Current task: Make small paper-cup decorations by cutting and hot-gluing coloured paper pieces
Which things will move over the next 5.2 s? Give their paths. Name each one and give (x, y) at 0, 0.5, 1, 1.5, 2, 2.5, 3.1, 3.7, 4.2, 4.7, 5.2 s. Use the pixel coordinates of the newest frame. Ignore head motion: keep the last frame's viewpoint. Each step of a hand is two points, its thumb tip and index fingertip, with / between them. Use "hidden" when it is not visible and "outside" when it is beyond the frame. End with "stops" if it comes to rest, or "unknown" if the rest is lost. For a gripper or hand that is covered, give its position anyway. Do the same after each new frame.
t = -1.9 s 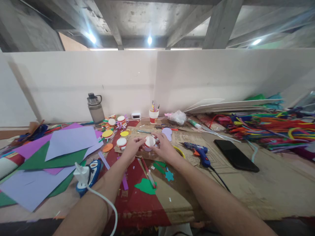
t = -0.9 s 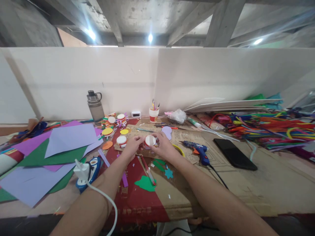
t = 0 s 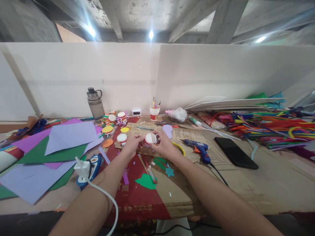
small white paper cup base: (151, 138) (151, 143) (152, 153) (152, 153) (152, 153) (152, 153) (152, 153) (151, 147) (156, 149) (156, 146) (157, 145)
small green paper piece: (160, 159) (160, 159) hidden hidden hidden hidden hidden (160, 151) (163, 139) (162, 136) (165, 132)
small green paper strip: (159, 164) (159, 164) (159, 164) (159, 164) (159, 164) (161, 164) (161, 164) (165, 159) (165, 146) (165, 138) (168, 131)
left hand: (147, 136)/(145, 139) (141, 134)/(140, 138) (138, 138)/(137, 139) (137, 135)/(136, 137) (142, 133)/(142, 136) (146, 135)/(146, 136) (149, 136)/(148, 138) (149, 134)/(148, 138) (158, 150)/(158, 142) (159, 150)/(160, 141) (160, 151)/(161, 140)
right hand: (151, 144)/(151, 135) (153, 148)/(152, 140) (155, 159)/(152, 151) (162, 160)/(164, 159) (163, 165)/(164, 161) (166, 162)/(163, 159) (165, 164)/(163, 160) (165, 156)/(166, 157) (165, 144)/(166, 145) (163, 138)/(164, 139) (164, 132)/(164, 133)

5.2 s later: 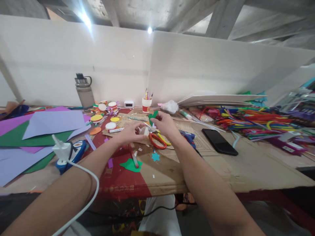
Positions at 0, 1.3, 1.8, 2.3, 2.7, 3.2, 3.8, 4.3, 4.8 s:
small white paper cup base: (144, 132) (139, 140) stops
small green paper piece: (151, 118) (147, 121) (143, 124) (141, 123) (137, 122) (136, 121) (134, 120) (131, 118) (128, 116)
small green paper strip: (155, 116) (151, 118) (148, 120) (147, 119) (146, 120) (144, 126) (144, 151) stops
scissors with red and yellow handles: (155, 136) (155, 136) (155, 136) (155, 136) (155, 136) (155, 136) (155, 136) (152, 133) (148, 130)
left hand: (146, 137)/(148, 127) (138, 128)/(134, 135) (145, 126)/(144, 124) (143, 125)/(140, 124) (140, 122)/(137, 122) (139, 122)/(135, 122) (136, 121)/(132, 122) (134, 119)/(132, 119) (132, 114)/(129, 117)
right hand: (151, 119)/(151, 120) (144, 121)/(149, 123) (143, 124)/(145, 125) (142, 124)/(145, 124) (142, 124)/(144, 125) (144, 129)/(149, 133) (144, 144)/(148, 147) (155, 139)/(156, 132) unknown

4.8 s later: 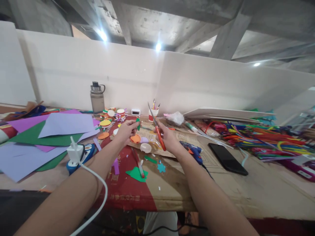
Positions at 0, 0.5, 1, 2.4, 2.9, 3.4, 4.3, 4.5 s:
scissors with red and yellow handles: (156, 139) (152, 134) stops

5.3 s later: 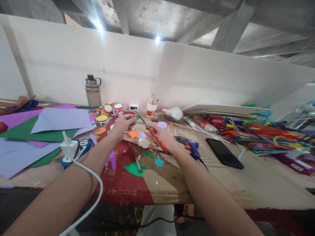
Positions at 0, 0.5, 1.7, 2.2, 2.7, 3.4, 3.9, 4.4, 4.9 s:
small green paper piece: (138, 117) (137, 116) (137, 117) (136, 119) (137, 120) (138, 120) (138, 124) (142, 127) (142, 138)
scissors with red and yellow handles: (151, 130) (151, 130) (152, 131) (153, 131) (155, 128) (157, 126) (160, 135) (161, 136) (163, 139)
left hand: (139, 119)/(137, 119) (139, 117)/(136, 119) (139, 119)/(135, 120) (137, 118)/(132, 122) (140, 122)/(137, 118) (139, 120)/(136, 120) (139, 124)/(134, 124) (142, 126)/(139, 127) (144, 137)/(142, 135)

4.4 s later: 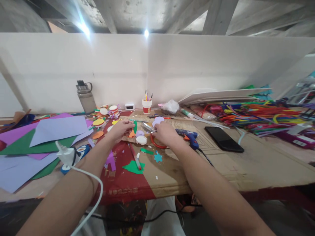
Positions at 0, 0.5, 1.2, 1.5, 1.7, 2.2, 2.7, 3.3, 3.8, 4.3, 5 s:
small green paper piece: (135, 127) (136, 137) (132, 144) stops
small green paper strip: (147, 151) (145, 150) (141, 138) (143, 125) (143, 128) (131, 118) stops
left hand: (136, 125)/(133, 127) (139, 136)/(137, 134) (135, 141)/(133, 141) (141, 128)/(141, 125) (142, 125)/(142, 125) (134, 117)/(129, 119) stops
right hand: (153, 135)/(155, 132) (150, 154)/(150, 151) (144, 136)/(145, 137) (143, 125)/(146, 126) (141, 126)/(145, 127) (137, 141)/(135, 143) (138, 165)/(131, 168) (139, 145)/(136, 148) (154, 131)/(158, 131) (155, 138)/(158, 132) unknown

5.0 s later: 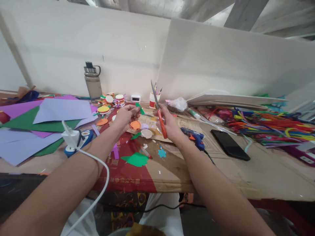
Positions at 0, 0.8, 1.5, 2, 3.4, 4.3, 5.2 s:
small green paper strip: (140, 109) (135, 105) (138, 106) (134, 104) stops
scissors with red and yellow handles: (157, 127) (151, 122) (151, 121) (151, 121) (150, 122) stops
left hand: (142, 108)/(137, 110) (135, 104)/(133, 105) (139, 106)/(136, 108) (134, 103)/(132, 104) (135, 104)/(133, 106) (133, 103)/(131, 105) (134, 104)/(130, 105)

